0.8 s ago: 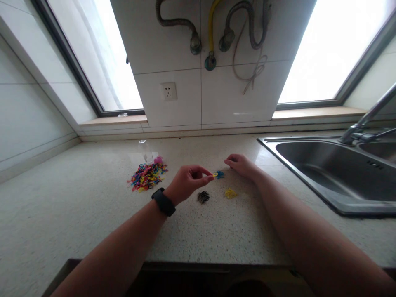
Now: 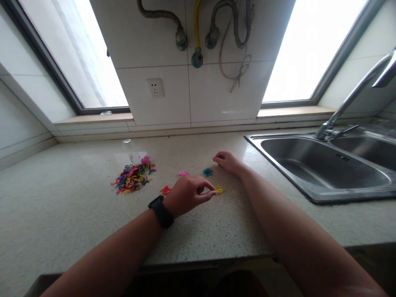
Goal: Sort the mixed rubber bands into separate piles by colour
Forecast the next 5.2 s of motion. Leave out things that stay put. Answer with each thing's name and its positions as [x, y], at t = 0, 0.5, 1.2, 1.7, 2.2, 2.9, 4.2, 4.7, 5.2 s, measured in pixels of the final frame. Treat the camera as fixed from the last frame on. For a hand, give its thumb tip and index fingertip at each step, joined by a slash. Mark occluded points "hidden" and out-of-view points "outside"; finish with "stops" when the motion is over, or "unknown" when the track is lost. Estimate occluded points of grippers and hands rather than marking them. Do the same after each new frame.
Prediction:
left hand: [216, 194]/[214, 193] [214, 192]/[214, 191] [224, 206]/[221, 202] [169, 162]/[173, 165] [124, 152]/[135, 163] [129, 153]/[138, 161] stops
right hand: [213, 159]/[215, 162] [213, 159]/[214, 163] [213, 159]/[215, 163] [213, 159]/[215, 163] [213, 159]/[214, 162] [158, 170]/[158, 169] [200, 160]/[201, 162] [203, 161]/[205, 161] [204, 162]/[207, 163]

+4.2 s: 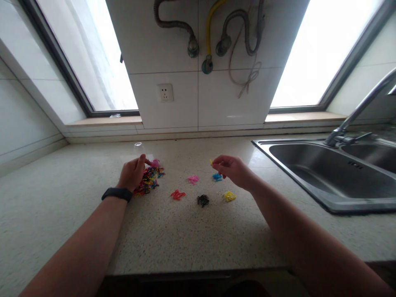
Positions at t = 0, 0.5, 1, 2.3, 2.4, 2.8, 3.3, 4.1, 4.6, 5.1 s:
yellow rubber band: [211, 163] [218, 163] [216, 163] [219, 161] [219, 161] [220, 174] [230, 192] hidden hidden hidden
left hand: [144, 157]/[151, 164] [143, 156]/[149, 165] [142, 156]/[149, 165] [142, 155]/[149, 164] [142, 155]/[149, 165] [143, 156]/[149, 165] [145, 156]/[150, 165] [139, 154]/[144, 162] [144, 171]/[143, 173] [144, 174]/[143, 174]
right hand: [212, 165]/[213, 167] [216, 166]/[217, 166] [217, 168]/[219, 168] [219, 167]/[222, 166] [219, 167]/[222, 166] [220, 176]/[221, 175] [232, 193]/[233, 192] [226, 170]/[232, 174] [227, 168]/[233, 172] [227, 167]/[234, 172]

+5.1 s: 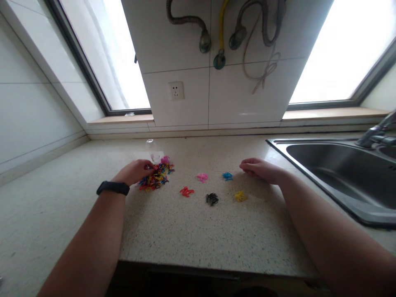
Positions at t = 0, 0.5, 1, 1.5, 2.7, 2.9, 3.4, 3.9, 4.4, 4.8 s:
left hand: [155, 170]/[154, 171] [159, 167]/[157, 168] [158, 165]/[157, 166] [158, 164]/[157, 164] [199, 182]/[197, 180] [200, 181]/[199, 180] [199, 177]/[197, 176] [203, 182]/[200, 179] [198, 170]/[194, 177] [179, 161]/[173, 173]
right hand: [238, 167]/[246, 172] [238, 167]/[246, 171] [239, 166]/[246, 171] [238, 165]/[246, 170] [238, 166]/[240, 170] stops

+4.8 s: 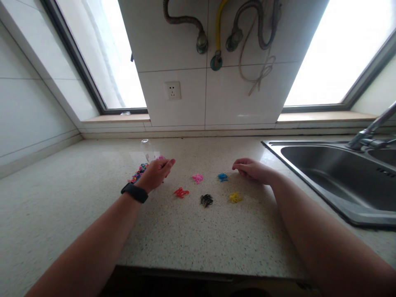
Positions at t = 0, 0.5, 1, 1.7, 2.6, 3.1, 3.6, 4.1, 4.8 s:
black rubber band: hidden hidden [161, 182] [181, 171] [210, 173] [211, 178] [211, 199] hidden hidden
left hand: [173, 162]/[167, 174] [149, 152]/[146, 165] [148, 152]/[145, 164] [150, 152]/[149, 165] [154, 155]/[150, 167] [154, 154]/[150, 167] [153, 154]/[150, 166] [153, 154]/[150, 166] [157, 154]/[159, 164]
right hand: [232, 167]/[233, 171] [216, 163]/[215, 167] [162, 183]/[168, 180] [185, 172]/[186, 173] [213, 175]/[216, 175] [214, 179]/[215, 179] [216, 199]/[215, 198] [214, 183]/[213, 183] [232, 160]/[231, 162]

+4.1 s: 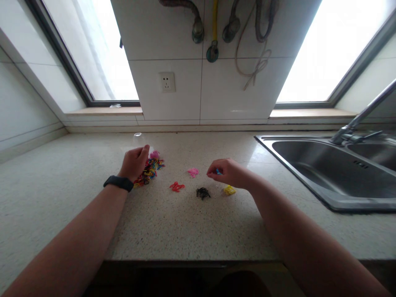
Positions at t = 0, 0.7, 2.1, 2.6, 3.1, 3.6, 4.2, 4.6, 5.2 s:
red rubber band: hidden hidden hidden [167, 161] [176, 173] [177, 176] [178, 176] [178, 185] hidden
left hand: [148, 148]/[144, 161] [152, 149]/[154, 159] [159, 160]/[160, 161] [166, 159]/[167, 159] [173, 171]/[173, 171] [175, 177]/[175, 177] [176, 177]/[177, 176] [177, 186]/[180, 181] [179, 188]/[182, 182]
right hand: [210, 176]/[209, 177] [227, 154]/[226, 155] stops

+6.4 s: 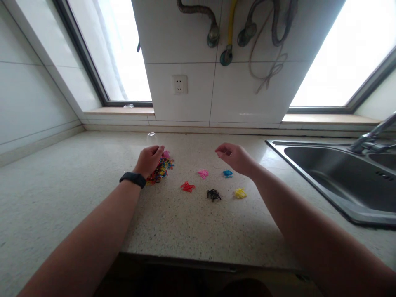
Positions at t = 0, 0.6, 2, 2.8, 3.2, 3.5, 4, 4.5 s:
blue rubber band: hidden hidden [239, 152] [231, 168] [232, 174] hidden hidden hidden
left hand: [164, 148]/[163, 157] [164, 147]/[165, 157] [166, 149]/[167, 159] [166, 150]/[164, 160] [167, 150]/[167, 159] [167, 150]/[167, 160] [168, 150]/[168, 160] [174, 164]/[172, 166]
right hand: [219, 153]/[216, 153] [175, 165]/[175, 164] [242, 153]/[240, 157] [235, 169]/[235, 170] [236, 177]/[236, 176] [235, 172]/[237, 176] [236, 161]/[237, 169] [237, 161]/[238, 168]

